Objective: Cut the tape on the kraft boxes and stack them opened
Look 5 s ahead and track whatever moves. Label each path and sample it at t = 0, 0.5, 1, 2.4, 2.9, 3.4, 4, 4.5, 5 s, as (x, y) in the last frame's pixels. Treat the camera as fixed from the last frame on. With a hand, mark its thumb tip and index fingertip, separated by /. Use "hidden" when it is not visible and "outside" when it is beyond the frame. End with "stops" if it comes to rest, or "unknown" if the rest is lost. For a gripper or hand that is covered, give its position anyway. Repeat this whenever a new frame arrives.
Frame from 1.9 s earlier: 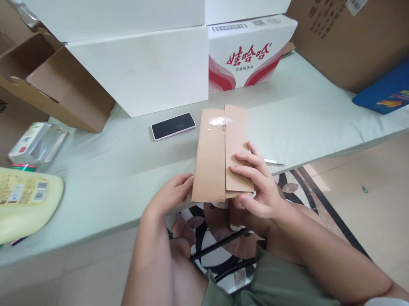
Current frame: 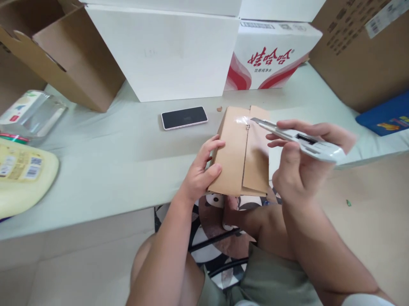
small kraft box: (240, 151) (242, 150) (242, 151) (238, 148) (225, 135) (224, 144) (225, 143) (213, 167) (192, 157)
white utility knife: (300, 140) (282, 144) (270, 145) (274, 134) (254, 151) stops
left hand: (221, 168)/(226, 145) (222, 169)/(227, 145) (223, 168)/(227, 145) (214, 162)/(218, 141) (197, 151)/(194, 136) (186, 155)/(196, 145) (179, 152)/(185, 163) unknown
right hand: (290, 142)/(298, 126) (267, 153)/(269, 144) (258, 153)/(258, 146) (253, 153)/(256, 144) (254, 152)/(248, 153) (263, 173)/(251, 143) (273, 148)/(265, 149) (279, 154)/(270, 156) (264, 149)/(266, 146)

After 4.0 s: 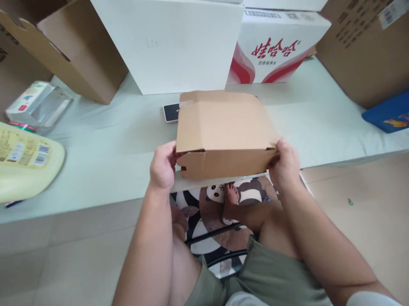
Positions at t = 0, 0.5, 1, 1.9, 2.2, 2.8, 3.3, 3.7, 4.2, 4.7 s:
small kraft box: (225, 134) (213, 159) (192, 148) (308, 123) (396, 94) hidden hidden hidden hidden hidden
small kraft box: (72, 53) (72, 53) (72, 53) (72, 53) (72, 53) (72, 53) (72, 53) (66, 52) (112, 106) (219, 167)
right hand: (273, 140)/(266, 142) (279, 146)/(270, 148) (264, 142)/(266, 139) (346, 155)/(343, 164) (397, 124)/outside (300, 116)/(301, 116) (194, 95)/(190, 95) (51, 62)/(27, 27) (133, 104)/(127, 105) (243, 165)/(261, 142)

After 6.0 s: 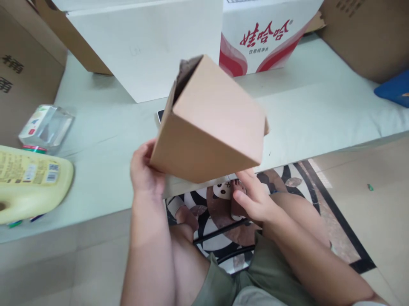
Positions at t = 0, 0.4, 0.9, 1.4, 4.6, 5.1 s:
small kraft box: (211, 123) (235, 122) (231, 127) (220, 126) (238, 126) (236, 127)
white utility knife: (254, 138) (254, 138) (254, 138) (254, 138) hidden (281, 207)
right hand: (235, 190)/(226, 157) (251, 192)/(251, 161) (243, 178)/(239, 160) (243, 159)/(247, 145) unknown

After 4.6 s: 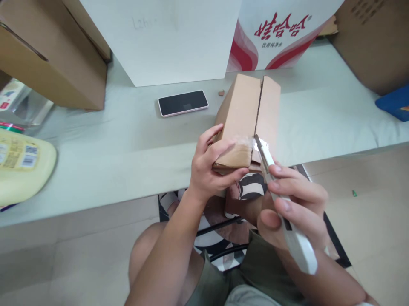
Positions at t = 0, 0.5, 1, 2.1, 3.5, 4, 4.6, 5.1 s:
small kraft box: (248, 122) (245, 123) (220, 113) (226, 123) (187, 142) (191, 138) (226, 116) outside
white utility knife: hidden (301, 212) (330, 162) hidden hidden hidden hidden (259, 148)
left hand: (248, 174)/(235, 143) (244, 172)/(231, 140) (202, 145)/(193, 125) (191, 139)/(190, 128) (147, 138)/(149, 138) (121, 130)/(130, 127) (88, 143)/(124, 133) (108, 140)/(133, 139)

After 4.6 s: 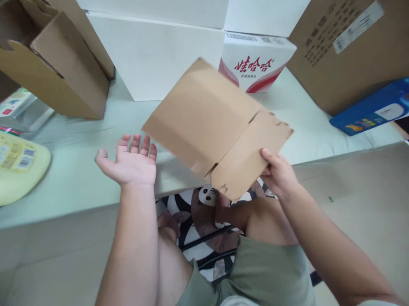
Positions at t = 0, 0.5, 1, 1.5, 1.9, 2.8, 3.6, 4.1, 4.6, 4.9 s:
small kraft box: (216, 129) (349, 96) (288, 82) stops
left hand: (95, 145)/(126, 139) (112, 144)/(134, 144) (121, 139)/(139, 142) (119, 150)/(134, 154) (144, 171)/(140, 164) (144, 172)/(136, 163) (147, 168)/(140, 164) (144, 173)/(139, 164) (146, 172)/(138, 166) (104, 105)/(73, 98)
right hand: (261, 150)/(263, 158) (341, 112)/(356, 118) (266, 145)/(269, 138) (271, 144)/(271, 136) (271, 144)/(272, 136) (271, 145)/(269, 136) (273, 145)/(272, 137) (273, 146)/(274, 137) (271, 146)/(271, 138) (270, 145)/(269, 138)

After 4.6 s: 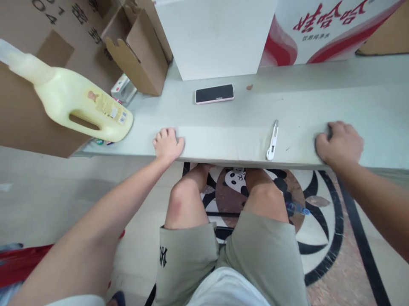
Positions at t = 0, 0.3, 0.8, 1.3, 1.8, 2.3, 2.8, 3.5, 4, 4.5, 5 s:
small kraft box: (136, 53) (136, 53) (136, 43) (168, 94) (189, 108) (191, 116) (235, 129) (226, 150) (225, 163) (225, 155) (226, 156)
left hand: (180, 138)/(176, 133) (156, 79)/(140, 74) (146, 63)/(138, 63) (176, 118)/(159, 114) (218, 134)/(206, 136) (167, 88)/(163, 79) (194, 103)/(198, 91) (169, 173)/(177, 149) (189, 193)/(197, 185) (196, 173)/(176, 150) (197, 170)/(183, 149)
right hand: (320, 132)/(327, 124) (319, 132)/(323, 124) (321, 131)/(327, 123) (321, 130)/(328, 123) (322, 131)/(328, 123) (308, 125)/(307, 111) (263, 166)/(264, 152) (281, 177)/(264, 152) (268, 171)/(262, 157) (271, 155)/(273, 143) (271, 154)/(270, 142)

